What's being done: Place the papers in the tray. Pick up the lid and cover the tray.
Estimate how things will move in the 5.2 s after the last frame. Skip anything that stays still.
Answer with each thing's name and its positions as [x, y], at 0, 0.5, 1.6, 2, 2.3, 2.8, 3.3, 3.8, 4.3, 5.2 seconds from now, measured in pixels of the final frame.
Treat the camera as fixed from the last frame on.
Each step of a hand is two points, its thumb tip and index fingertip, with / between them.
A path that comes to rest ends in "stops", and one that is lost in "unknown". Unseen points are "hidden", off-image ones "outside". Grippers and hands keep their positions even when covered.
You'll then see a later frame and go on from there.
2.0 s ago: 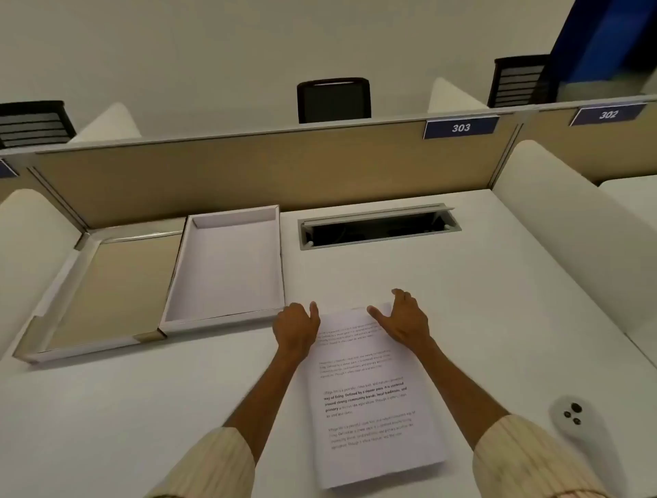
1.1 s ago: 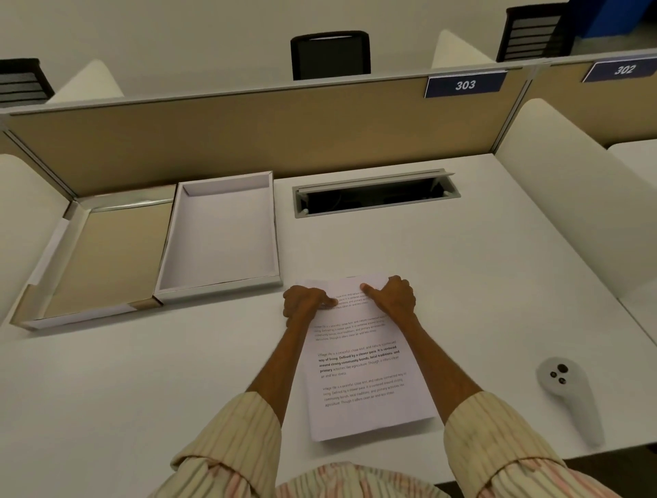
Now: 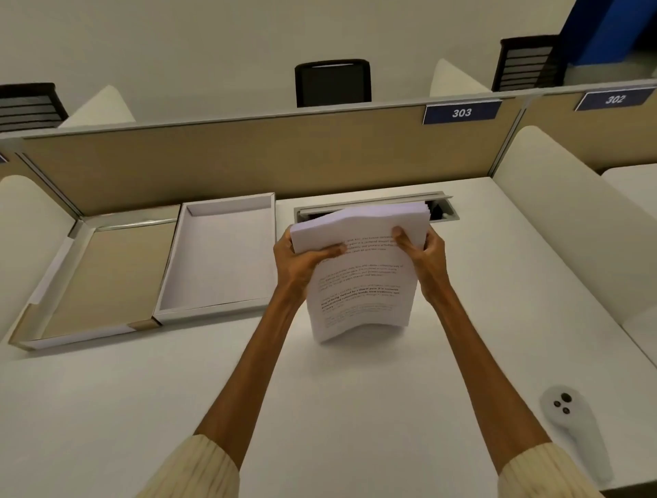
stack of printed white papers: [360, 277] [361, 271] [357, 276] [346, 278] [301, 255] [227, 228] [213, 237] [213, 244] [211, 246] [201, 243]
left hand: [341, 246]/[318, 228] [330, 219]/[320, 228] [335, 275]/[319, 258] [329, 264]/[311, 258] [286, 231]/[273, 241] [220, 206]/[211, 227] [209, 233]/[206, 241] [207, 254]/[199, 253] [193, 257]/[187, 258] [176, 257]/[178, 258]
right hand: [394, 230]/[399, 222] [411, 209]/[407, 223] [368, 274]/[380, 258] [356, 267]/[370, 258] [318, 235]/[336, 235] [268, 217]/[265, 214] [249, 231]/[253, 232] [250, 238]/[251, 239] [253, 241]/[260, 242] [246, 235]/[257, 233]

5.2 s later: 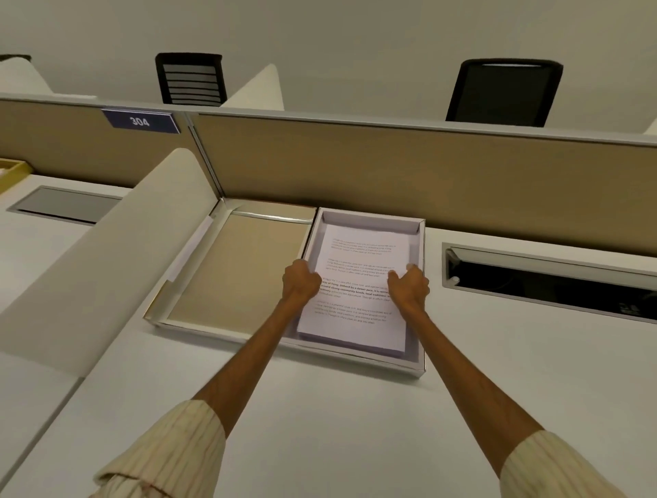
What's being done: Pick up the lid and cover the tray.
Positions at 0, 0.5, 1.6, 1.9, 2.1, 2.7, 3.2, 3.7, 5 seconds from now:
stack of printed white papers: [357, 284] [344, 289] [344, 289] [344, 289] [344, 289] [344, 289] [344, 289] [344, 289] hidden
gold-edged box lid: [238, 269] [238, 269] [243, 269] [242, 270] [242, 270] [240, 237] [285, 220] [321, 235] [359, 280]
left hand: [311, 276]/[312, 276] [253, 281]/[251, 272] [212, 327]/[170, 322] [213, 326]/[166, 315] [213, 325]/[164, 310] [235, 292]/[182, 276] [246, 280]/[252, 271] [278, 289]/[278, 314] [311, 324]/[284, 329]
right hand: [392, 271]/[403, 269] [329, 266]/[348, 252] [258, 340]/[256, 335] [258, 342]/[257, 339] [262, 343]/[257, 338] [214, 246]/[235, 238] [225, 218]/[266, 205] [315, 225]/[340, 212] [399, 296]/[420, 300]

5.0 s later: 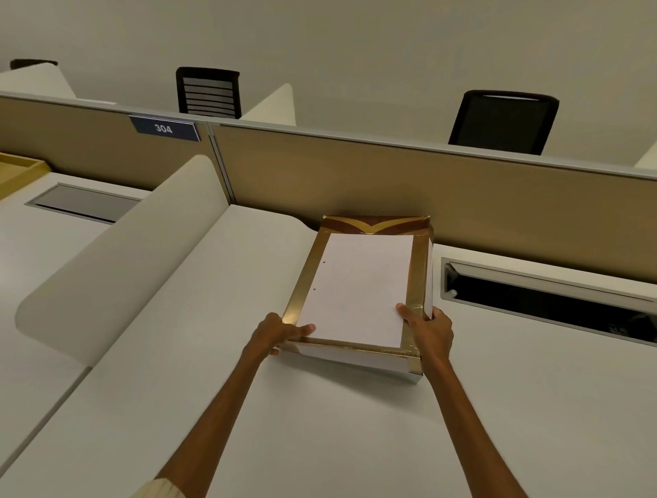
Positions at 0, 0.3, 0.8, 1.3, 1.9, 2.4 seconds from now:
left hand: [314, 327]/[288, 331] [318, 329]/[288, 333] [320, 332]/[290, 332] [320, 274]/[311, 278] [316, 243]/[311, 250] [321, 244]/[314, 247]
right hand: [400, 303]/[420, 309] [402, 313]/[431, 317] [407, 323]/[428, 327] [414, 281]/[424, 285] [428, 255]/[428, 261] [425, 252]/[429, 262]

